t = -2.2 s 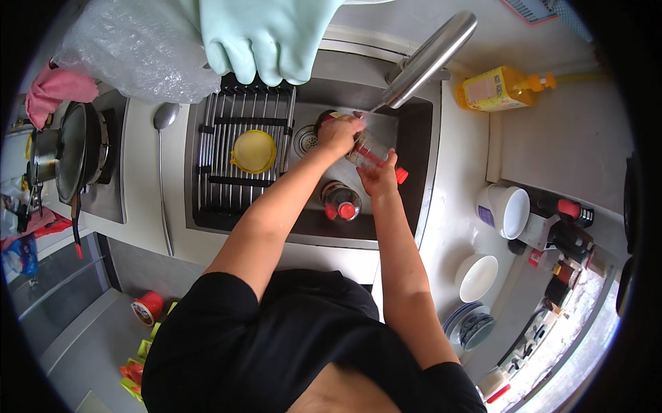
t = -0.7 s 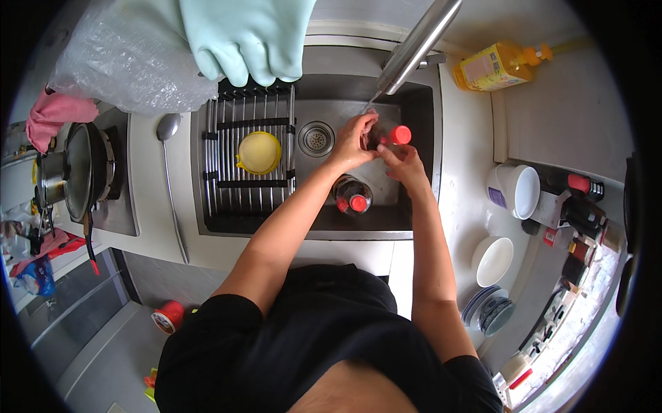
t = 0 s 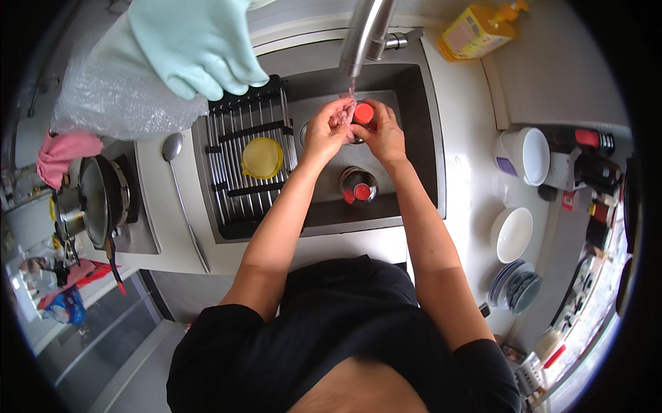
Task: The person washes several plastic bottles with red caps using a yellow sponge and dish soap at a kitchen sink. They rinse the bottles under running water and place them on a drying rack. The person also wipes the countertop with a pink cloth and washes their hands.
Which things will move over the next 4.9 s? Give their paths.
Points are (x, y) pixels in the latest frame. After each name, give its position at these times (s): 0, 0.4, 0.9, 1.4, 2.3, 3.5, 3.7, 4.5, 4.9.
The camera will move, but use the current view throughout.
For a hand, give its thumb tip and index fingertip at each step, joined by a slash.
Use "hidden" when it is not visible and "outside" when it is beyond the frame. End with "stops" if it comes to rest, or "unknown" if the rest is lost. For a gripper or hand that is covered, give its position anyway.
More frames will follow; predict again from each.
large clear plastic bottle with red cap and handle: (362, 119) (355, 126) (377, 158) stops
small pale pink cleaning cloth: (344, 116) (323, 162) (315, 174) (345, 166) (321, 107) (335, 146) (327, 150) hidden (541, 44)
left hand: (349, 124)/(350, 103) (323, 159)/(327, 142) (314, 174)/(314, 151) (364, 166)/(345, 163) (304, 104)/(327, 98) (334, 150)/(331, 147) (371, 198)/(377, 185) (318, 188)/(323, 177) (303, 176)/(309, 163)
right hand: (353, 130)/(368, 104) (342, 136)/(364, 110) (374, 171)/(403, 139) (353, 124)/(312, 130) (330, 82)/(323, 112) (346, 138)/(315, 150) (375, 137)/(346, 114) unknown

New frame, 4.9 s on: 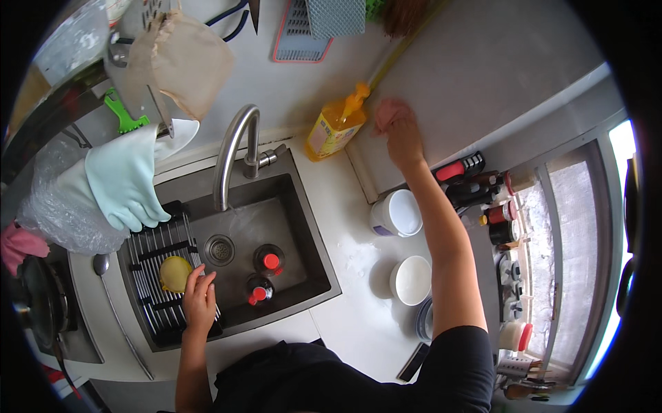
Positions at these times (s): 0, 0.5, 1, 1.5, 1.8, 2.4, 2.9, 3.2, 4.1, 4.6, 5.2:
small pale pink cleaning cloth: (392, 115) (443, 80) (371, 153) (411, 147) (366, 165) (349, 143) (340, 142) (328, 147) (331, 154) (346, 183) (339, 251)
yellow dish soap pump bottle: (336, 126) (336, 126) (336, 126) (336, 126) (336, 126) (336, 126) (330, 145) (317, 200) (320, 201) (325, 216) (343, 211)
left hand: (212, 286)/(214, 274) (219, 283)/(223, 273) (206, 271)/(213, 262) (216, 276)/(224, 267) (184, 277)/(190, 272) (355, 141)/(348, 95) (331, 158)/(326, 128) (320, 214)/(321, 177) (321, 218)/(324, 180) (320, 231)/(327, 194) (337, 211)/(348, 181)
right hand: (389, 129)/(385, 126) (436, 101)/(436, 87) (376, 164)/(373, 155) (400, 165)/(397, 143) (366, 184)/(364, 173) (341, 151)/(342, 140) (335, 151)/(338, 140) (327, 162)/(326, 155) (324, 172)/(325, 166) (338, 198)/(340, 181) (327, 273)/(329, 264)

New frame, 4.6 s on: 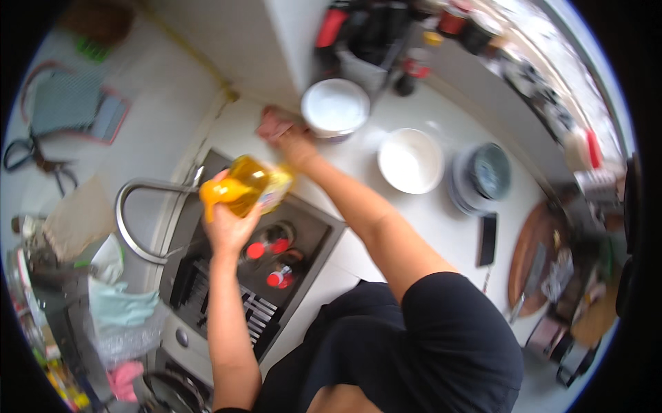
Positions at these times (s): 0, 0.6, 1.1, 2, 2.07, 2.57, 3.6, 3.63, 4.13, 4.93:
small pale pink cleaning cloth: (276, 125) (322, 185) (296, 219) (155, 84) (148, 65) (195, 76) (182, 72) (178, 71) (172, 78) (181, 130)
yellow dish soap pump bottle: (251, 187) (265, 167) (325, 156) stops
left hand: (258, 203)/(229, 174) (260, 172)/(238, 144) (313, 171)/(312, 121) (168, 85)/(146, 81) (167, 68)/(151, 60) (205, 87)/(200, 74) (184, 84)/(181, 69) (181, 83)/(177, 69) (186, 91)/(182, 81) (194, 120)/(180, 122)
right hand: (282, 143)/(271, 128) (330, 211)/(324, 203) (304, 230)/(299, 228) (298, 212)/(289, 207) (302, 216)/(293, 211) (306, 222)/(299, 217) stops

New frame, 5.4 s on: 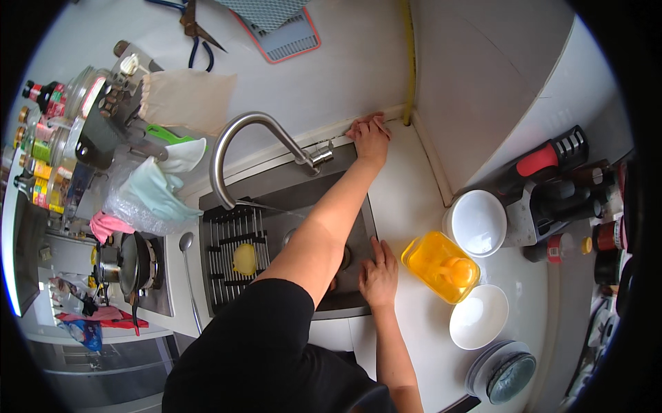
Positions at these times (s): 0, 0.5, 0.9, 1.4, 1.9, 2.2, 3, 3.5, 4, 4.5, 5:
small pale pink cleaning cloth: (369, 126) (320, 139) (372, 134) (397, 127) (407, 129) (365, 134) (378, 115) (422, 111) (454, 158) (478, 174) (477, 157)
left hand: (379, 137)/(375, 122) (344, 127)/(337, 128) (404, 136)/(405, 134) (396, 125)/(398, 118) (405, 139)/(409, 125) (367, 145)/(365, 134) (382, 125)/(383, 121) (421, 114)/(420, 111) (455, 164)/(454, 156) (472, 155)/(475, 147) (466, 154)/(471, 138)

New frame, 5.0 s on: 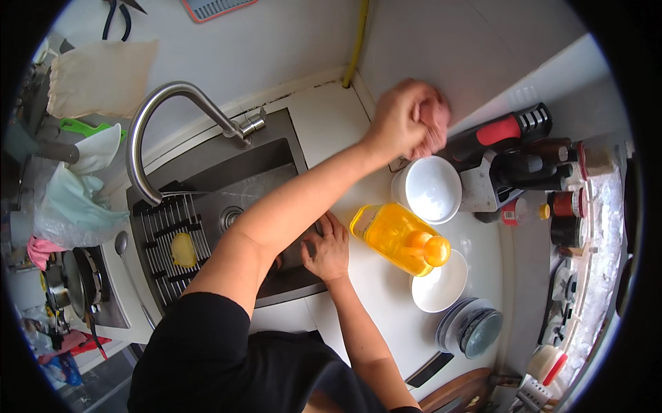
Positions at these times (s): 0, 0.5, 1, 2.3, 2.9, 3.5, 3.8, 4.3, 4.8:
large clear plastic bottle with red cap and handle: (274, 237) (274, 237) (274, 237) (274, 237) (274, 237) (274, 237) (274, 237) (273, 233) (274, 223)
small pale pink cleaning cloth: (430, 120) (364, 57) (430, 133) (339, 193) (330, 159) (298, 252) (255, 318) (194, 290) (179, 308)
yellow dish soap pump bottle: (398, 239) (398, 239) (398, 239) (398, 239) (398, 239) (378, 219) (338, 135) (312, 125) (312, 125)
left hand: (418, 117)/(424, 100) (374, 61)/(379, 59) (426, 143)/(433, 148) (330, 197)/(339, 205) (325, 177)/(340, 172) (302, 278)/(303, 282) (254, 317)/(261, 319) (201, 289)/(194, 291) (183, 311)/(177, 290)
right hand: (307, 246)/(309, 242) (307, 244)/(310, 242) (307, 245)/(310, 242) (314, 241)/(324, 235) (361, 267)/(393, 261) (352, 214)/(395, 212) (334, 156)/(366, 136) (281, 241)/(295, 214) (285, 226)/(284, 224)

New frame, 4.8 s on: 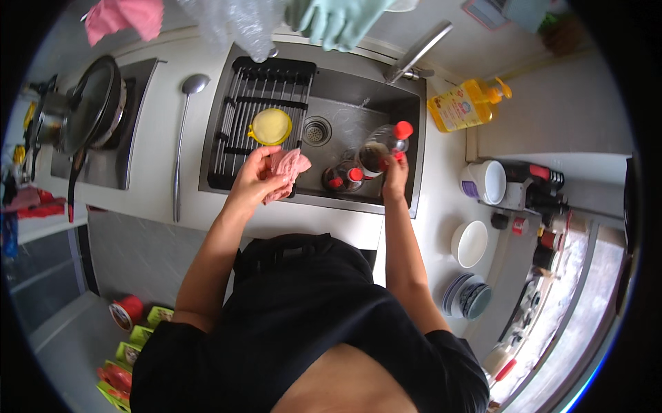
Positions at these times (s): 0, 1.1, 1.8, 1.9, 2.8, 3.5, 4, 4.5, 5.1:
large clear plastic bottle with red cap and handle: (384, 148) (409, 157) (390, 164) (385, 162) (313, 153) (283, 131) stops
small pale pink cleaning cloth: (287, 170) (281, 154) (271, 157) (272, 158) (280, 170) stops
round yellow sponge with silver scouring side: (271, 127) (271, 127) (271, 127) (271, 127) (281, 124) (238, 122) (346, 156) (456, 107) (457, 65)
left hand: (288, 175)/(284, 152) (261, 137)/(271, 134) (251, 139)/(261, 132) (256, 142)/(265, 135) (282, 142)/(287, 124) (217, 113)/(231, 104) (325, 144)/(326, 122) (475, 110)/(488, 113) (490, 82)/(493, 86)
right hand: (386, 155)/(387, 153) (463, 193)/(459, 199) (445, 191)/(440, 190) (441, 188)/(437, 188) (349, 168)/(344, 151) (302, 149)/(310, 132) (362, 152)/(343, 143) (473, 114)/(464, 95) (471, 73)/(468, 59)

